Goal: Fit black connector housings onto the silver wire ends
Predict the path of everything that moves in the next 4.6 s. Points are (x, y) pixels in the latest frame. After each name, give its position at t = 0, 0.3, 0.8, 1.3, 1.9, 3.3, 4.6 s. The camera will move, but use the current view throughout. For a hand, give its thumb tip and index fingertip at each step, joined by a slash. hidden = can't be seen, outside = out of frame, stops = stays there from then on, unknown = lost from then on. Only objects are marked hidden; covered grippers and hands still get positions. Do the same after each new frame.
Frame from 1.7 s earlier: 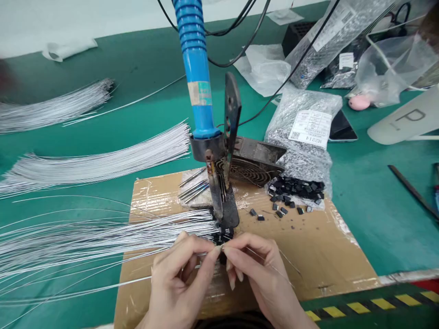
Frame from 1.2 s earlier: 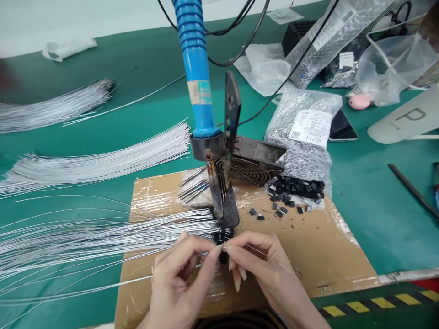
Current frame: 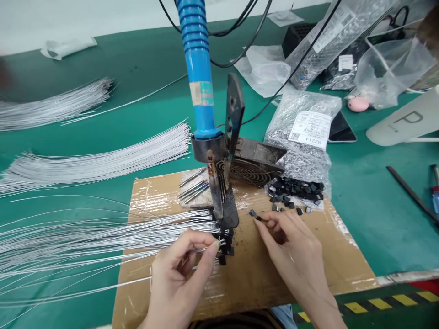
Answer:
bunch of thin silver wires: (117, 256) (117, 254) (115, 255) (118, 253) (119, 251) (120, 232) (117, 234)
small black connector housing: (259, 218) (263, 223) (245, 238) (225, 242) (225, 241) (218, 223) (218, 224)
thin solder wire: (288, 254) (300, 256) (288, 259) (267, 255) (267, 254) (249, 248) (249, 251)
left hand: (212, 244)/(214, 248) (211, 244)/(213, 249) (211, 243)/(212, 249) (219, 245)/(217, 256) (220, 245)/(219, 256) (213, 224)/(213, 233) (211, 224)/(212, 232)
right hand: (260, 219)/(261, 221) (261, 225)/(264, 225) (245, 231)/(242, 236) (228, 238)/(225, 244) (228, 236)/(225, 244) (240, 241)/(245, 252) (239, 240)/(242, 254)

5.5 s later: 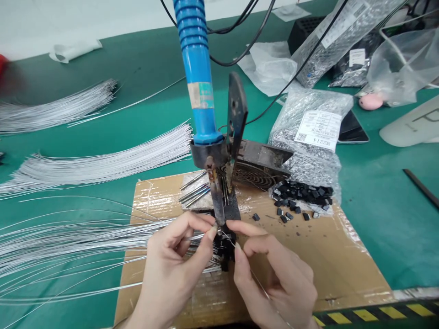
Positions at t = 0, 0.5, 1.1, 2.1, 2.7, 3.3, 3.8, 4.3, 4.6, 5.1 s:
bunch of thin silver wires: (117, 240) (115, 241) (115, 242) (114, 243) (114, 243) (112, 243) (112, 244) (112, 244) (105, 244) hidden
thin solder wire: (251, 272) (251, 273) (251, 273) (250, 274) (250, 274) (249, 275) (249, 275) (254, 272) (333, 259) (308, 259)
left hand: (214, 231)/(215, 240) (214, 229)/(215, 238) (214, 232)/(216, 242) (217, 231)/(218, 242) (217, 233)/(218, 243) (216, 233)/(218, 241) (217, 234)/(218, 245) (216, 233)/(217, 245) (207, 232)/(208, 244) (172, 217)/(177, 218)
right hand: (241, 253)/(243, 265) (240, 252)/(240, 263) (242, 251)/(241, 263) (242, 246)/(237, 259) (240, 247)/(235, 256) (241, 246)/(234, 257) (240, 245)/(233, 255) (242, 248)/(240, 259) (305, 215)/(309, 227) (285, 228)/(288, 237)

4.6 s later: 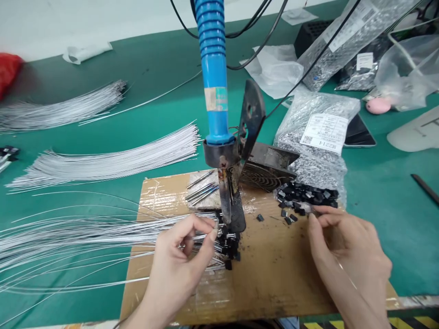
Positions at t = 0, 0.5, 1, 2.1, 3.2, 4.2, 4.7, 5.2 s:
thin solder wire: (338, 261) (313, 260) hidden (283, 285) (270, 291) (274, 274) (274, 272) (279, 270)
bunch of thin silver wires: hidden hidden hidden (93, 239) (119, 247) (131, 249) stops
left hand: (213, 230)/(213, 242) (178, 214)/(183, 216) (170, 168)/(169, 158) (166, 259)/(160, 276) (226, 271)/(230, 277) (227, 250)/(224, 269) (228, 251)/(224, 271) (225, 254)/(222, 273)
right hand: (310, 217)/(313, 228) (289, 229)/(293, 238) unknown

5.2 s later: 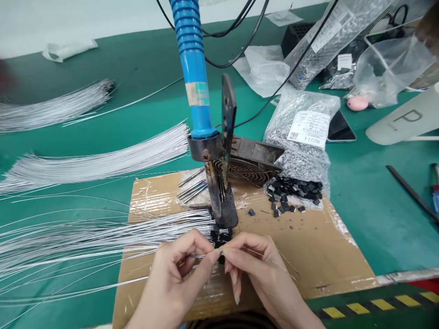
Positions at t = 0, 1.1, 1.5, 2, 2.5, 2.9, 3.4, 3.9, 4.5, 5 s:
thin solder wire: (268, 260) (264, 266) (269, 268) (261, 261) (261, 259) (266, 258) (262, 260) (266, 269) (288, 257) (282, 260)
bunch of thin silver wires: (120, 253) (119, 255) (118, 262) (119, 256) (120, 255) (119, 256) (119, 256) (119, 256) (120, 255) (119, 252)
small black connector housing: (251, 212) (251, 212) (251, 212) (251, 212) (251, 212) (251, 212) (251, 212) (251, 212) (251, 215) (237, 236)
left hand: (217, 249)/(214, 268) (217, 244)/(216, 262) (221, 244)/(214, 263) (214, 243)/(214, 257) (215, 245)/(214, 261) (215, 247)/(215, 261) (213, 248)/(215, 259) (213, 244)/(213, 252) stops
right hand: (226, 250)/(223, 262) (228, 245)/(219, 253) (237, 240)/(219, 246) (223, 246)/(218, 251) (225, 246)/(223, 258) (226, 247)/(222, 258) (228, 245)/(224, 258) (236, 242)/(221, 246) (253, 217)/(252, 221) (239, 232)/(239, 235)

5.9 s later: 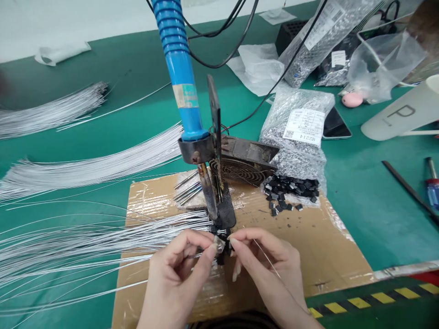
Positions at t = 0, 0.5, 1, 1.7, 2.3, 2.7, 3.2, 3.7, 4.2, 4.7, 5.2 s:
thin solder wire: (269, 261) (266, 262) (266, 262) (251, 243) (250, 253) (249, 253) (248, 252) (248, 252) (248, 252) (246, 254) (245, 255)
bunch of thin silver wires: (115, 257) (118, 256) (119, 256) (116, 242) (117, 237) (115, 237) (114, 236) (111, 238) stops
small black connector housing: (221, 244) (224, 246) (224, 246) (216, 231) (215, 226) stops
left hand: (216, 246)/(214, 255) (221, 249)/(220, 258) (220, 246)/(220, 258) (211, 232)/(211, 242) (212, 226)/(210, 234) (209, 226)/(209, 233) (207, 224)/(208, 233) (209, 223)/(210, 232) (209, 225)/(208, 231) stops
right hand: (231, 240)/(229, 246) (228, 242)/(225, 251) (229, 241)/(224, 249) (256, 235)/(257, 258) (236, 241)/(245, 257) (236, 241)/(244, 257) (235, 239)/(244, 257) (236, 240)/(243, 256) (236, 240)/(243, 257) (235, 241)/(240, 258) (233, 243)/(238, 257)

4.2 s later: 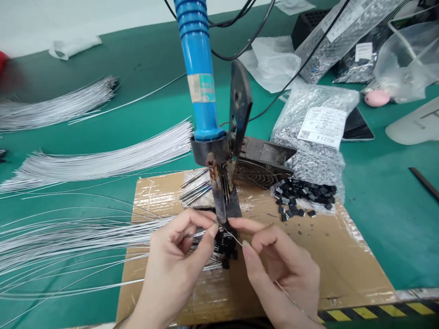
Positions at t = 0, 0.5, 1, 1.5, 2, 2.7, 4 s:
thin solder wire: (258, 260) (255, 262) (254, 263) (255, 264) (255, 267) (253, 271) (251, 274)
right hand: (245, 246)/(253, 265) (244, 247)/(248, 266) (241, 248)/(247, 264) (243, 248)/(247, 264) (241, 248)/(245, 264) (239, 252)/(242, 263) (242, 251)/(238, 260)

